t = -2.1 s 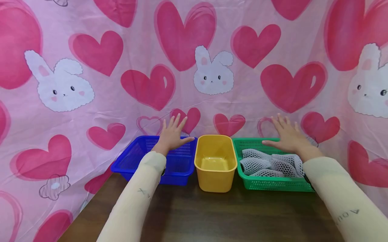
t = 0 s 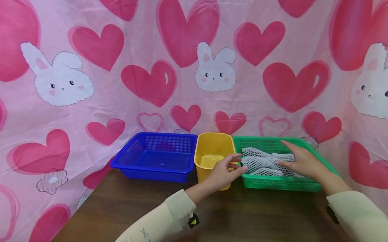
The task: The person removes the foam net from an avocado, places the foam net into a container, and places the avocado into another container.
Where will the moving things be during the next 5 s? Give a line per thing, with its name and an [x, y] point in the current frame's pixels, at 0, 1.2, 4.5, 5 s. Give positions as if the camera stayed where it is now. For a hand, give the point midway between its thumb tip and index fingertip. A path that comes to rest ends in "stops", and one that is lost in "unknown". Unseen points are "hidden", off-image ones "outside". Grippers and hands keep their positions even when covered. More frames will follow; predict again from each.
white foam net sleeve: [267, 173] [267, 173] [281, 171] [276, 165]
dark green avocado: [267, 173] [267, 173] [282, 172] [278, 165]
left hand: [246, 163] [247, 181] stops
right hand: [280, 153] [269, 169] [273, 169] [279, 164]

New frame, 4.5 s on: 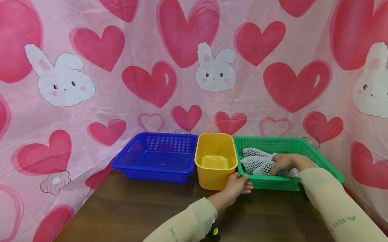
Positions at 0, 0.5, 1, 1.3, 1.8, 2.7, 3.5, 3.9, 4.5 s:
white foam net sleeve: [281, 171] [276, 165] [275, 163] [272, 161] [263, 167] [241, 186] [225, 201] [220, 203] [219, 204]
dark green avocado: [283, 172] [278, 165] [278, 163] [276, 161] [267, 167] [244, 187] [228, 201] [223, 203] [222, 204]
left hand: [249, 178] [248, 180] [245, 184] [241, 184] [229, 182] [212, 186] [207, 194] [205, 200] [204, 204]
right hand: [273, 169] [280, 164] [279, 164] [276, 163] [267, 169] [244, 190] [227, 205] [223, 206] [221, 207]

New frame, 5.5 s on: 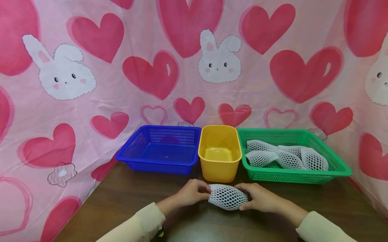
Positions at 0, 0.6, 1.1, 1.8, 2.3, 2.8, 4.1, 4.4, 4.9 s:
dark green avocado: [229, 197] [229, 197] [229, 197] [229, 197] [227, 197] [224, 196] [219, 193] [218, 193] [214, 189]

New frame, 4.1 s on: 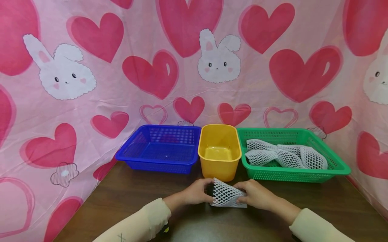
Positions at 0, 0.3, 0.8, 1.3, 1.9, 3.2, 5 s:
white foam net sleeve: [229, 194] [228, 194] [231, 193] [239, 185] [241, 162] [216, 152] hidden
dark green avocado: [219, 192] [218, 192] [214, 188] [208, 185] [205, 184] stops
left hand: [217, 195] [217, 195] [214, 191] [208, 188] [204, 186] stops
right hand: [233, 199] [234, 199] [239, 197] [247, 187] [251, 166] [226, 154] unknown

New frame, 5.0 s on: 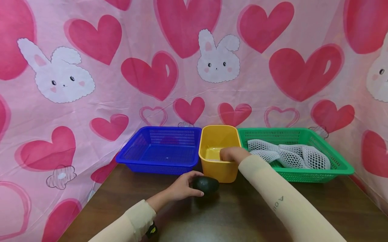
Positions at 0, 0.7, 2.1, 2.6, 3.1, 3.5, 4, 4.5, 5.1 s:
dark green avocado: [206, 185] [202, 183] [178, 153] [171, 150] [167, 148] [162, 149] [153, 149] [143, 152] [142, 155]
left hand: [204, 186] [201, 184] [175, 154] [168, 151] [164, 149] [160, 149] [151, 148] [142, 154] [140, 158]

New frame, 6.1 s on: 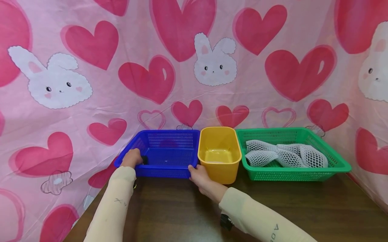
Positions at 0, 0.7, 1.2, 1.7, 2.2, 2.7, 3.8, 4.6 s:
left hand: [138, 164] [138, 163] [139, 159] [143, 150] [153, 144] [177, 144] [235, 176] [254, 177]
right hand: [189, 167] [189, 167] [190, 168] [196, 169] [207, 161] [230, 147] [258, 141] [255, 149]

